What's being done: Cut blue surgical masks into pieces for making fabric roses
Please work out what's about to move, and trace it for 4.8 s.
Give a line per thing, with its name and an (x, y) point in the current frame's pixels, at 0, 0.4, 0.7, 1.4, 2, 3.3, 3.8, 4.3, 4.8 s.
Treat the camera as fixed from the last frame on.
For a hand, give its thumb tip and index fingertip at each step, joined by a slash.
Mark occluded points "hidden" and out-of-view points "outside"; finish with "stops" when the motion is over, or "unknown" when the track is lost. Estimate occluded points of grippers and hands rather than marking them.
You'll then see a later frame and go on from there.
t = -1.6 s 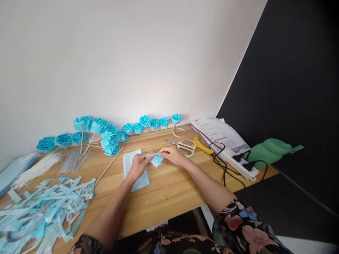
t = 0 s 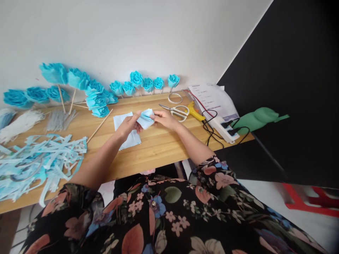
small folded stack of blue mask fabric: (146, 119) (147, 120) (150, 125) (148, 126) stops
pleated pale blue surgical mask: (127, 132) (127, 132) (127, 132) (127, 132) (125, 131) (128, 117) (131, 127) (129, 132) (130, 125)
left hand: (142, 111)/(141, 126) (144, 117)/(141, 127) (133, 114)/(135, 120) (114, 111)/(118, 116) (105, 110)/(111, 113) (125, 119)/(129, 110) (125, 116)/(129, 122) (124, 116)/(129, 120) (127, 117)/(130, 121)
right hand: (149, 116)/(148, 120) (150, 115)/(151, 118) (152, 120)/(155, 122) (146, 119)/(148, 117) (129, 121)/(133, 121) (132, 111)/(142, 117) (136, 112)/(143, 121) stops

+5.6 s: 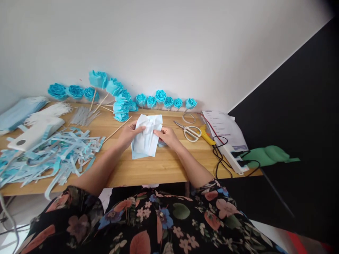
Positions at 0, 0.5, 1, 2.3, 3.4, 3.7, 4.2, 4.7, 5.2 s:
pleated pale blue surgical mask: (147, 135) (152, 132) (155, 119) (139, 121) (148, 123) (150, 125) (155, 135) (154, 140) (150, 142)
left hand: (146, 127)/(146, 124) (150, 135)/(150, 130) (141, 121)/(142, 122) (145, 124)/(144, 120) (141, 121)/(143, 120) (137, 119)/(139, 115) (139, 121)/(144, 118) (149, 141)/(151, 137) (154, 146)/(151, 141)
right hand: (153, 131)/(156, 137) (158, 123)/(161, 129) (171, 119)/(169, 120) (163, 127)/(159, 131) (164, 129)/(163, 133) (166, 128)/(164, 131) (170, 126)/(170, 129) (169, 127)/(166, 127) (177, 121)/(169, 120)

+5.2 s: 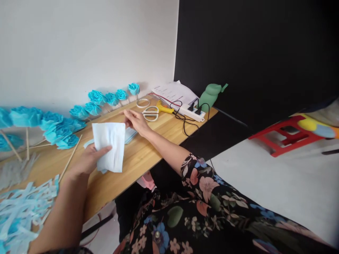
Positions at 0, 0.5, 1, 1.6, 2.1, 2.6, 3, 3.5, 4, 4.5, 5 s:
pleated pale blue surgical mask: (110, 146) (102, 140) (105, 141) (112, 144) (107, 125) (106, 132) (110, 134) (106, 128) (103, 134) (97, 124) (53, 135)
white-handled scissors: (148, 113) (145, 114) (135, 114) (117, 113) (131, 109) (128, 114) (129, 113) (131, 111) (127, 116) (126, 113) (116, 124)
left hand: (115, 147)/(112, 145) (104, 139)/(101, 134) (106, 139)/(106, 136) (114, 142)/(115, 142) (73, 130)/(98, 125) (97, 134)/(100, 131) (91, 132)/(103, 129) (110, 138)/(114, 142) (113, 132)/(117, 148) (109, 122)/(112, 127) (64, 124)/(86, 132)
right hand: (122, 111)/(118, 115) (145, 112)/(143, 111) unknown

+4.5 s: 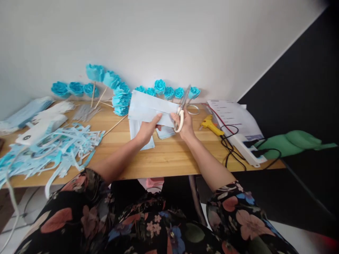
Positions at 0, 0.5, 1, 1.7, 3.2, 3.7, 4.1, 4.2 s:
pleated pale blue surgical mask: (152, 109) (122, 102) (121, 104) (133, 108) hidden hidden (139, 110) (139, 110)
white-handled scissors: (181, 113) (170, 120) (167, 122) (168, 122) (168, 122) stops
left hand: (164, 113)/(161, 118) (133, 97)/(141, 111) (147, 104)/(146, 115) (153, 111)/(153, 119) unknown
right hand: (171, 112)/(175, 111) (167, 118)/(159, 120) (163, 121)/(159, 125) (162, 122)/(159, 123) (163, 121)/(159, 124) (164, 120)/(159, 123) (166, 119)/(164, 127) (165, 119)/(164, 126)

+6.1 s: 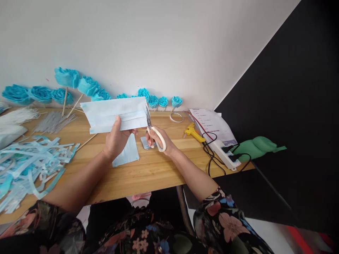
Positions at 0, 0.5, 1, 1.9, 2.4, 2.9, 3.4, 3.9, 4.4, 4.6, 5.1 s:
pleated pale blue surgical mask: (117, 115) (120, 117) (123, 118) (122, 117) (124, 118) (126, 119) (127, 119) (126, 119) (129, 122) stops
white-handled scissors: (153, 129) (155, 129) (156, 128) (155, 128) (156, 129) (157, 129) (157, 128) (157, 129) (159, 127) stops
right hand: (148, 130)/(146, 134) (151, 128)/(148, 137) (151, 127)/(150, 136) (151, 127)/(151, 138) (152, 127)/(149, 135) (152, 126)/(151, 134) (151, 126)/(152, 135) (150, 126)/(151, 136) (154, 125)/(152, 133) stops

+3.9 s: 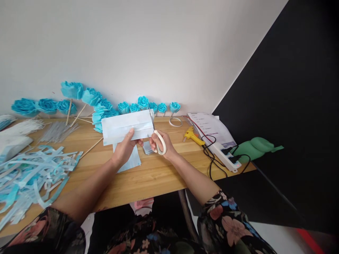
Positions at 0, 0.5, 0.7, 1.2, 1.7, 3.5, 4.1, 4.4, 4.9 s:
pleated pale blue surgical mask: (128, 126) (131, 128) (132, 128) (131, 128) (121, 120) (128, 139) (149, 142) (150, 144) (143, 146)
white-handled scissors: (157, 134) (159, 132) (160, 132) (159, 132) (155, 133) (169, 126) (171, 126) (168, 127) (162, 130)
left hand: (134, 128)/(141, 134) (137, 129)/(142, 135) (138, 130)/(143, 137) (139, 131)/(143, 137) (119, 119)/(122, 111) (136, 133)/(134, 131) (148, 150)/(147, 147) (148, 145)/(149, 146) (146, 136)/(147, 142)
right hand: (150, 132)/(152, 141) (154, 131)/(153, 138) (155, 130)/(154, 139) (153, 131)/(155, 139) (149, 133)/(151, 140) (162, 125)/(160, 123) (159, 129)/(159, 123) (157, 129)/(158, 122) (152, 134)/(152, 125)

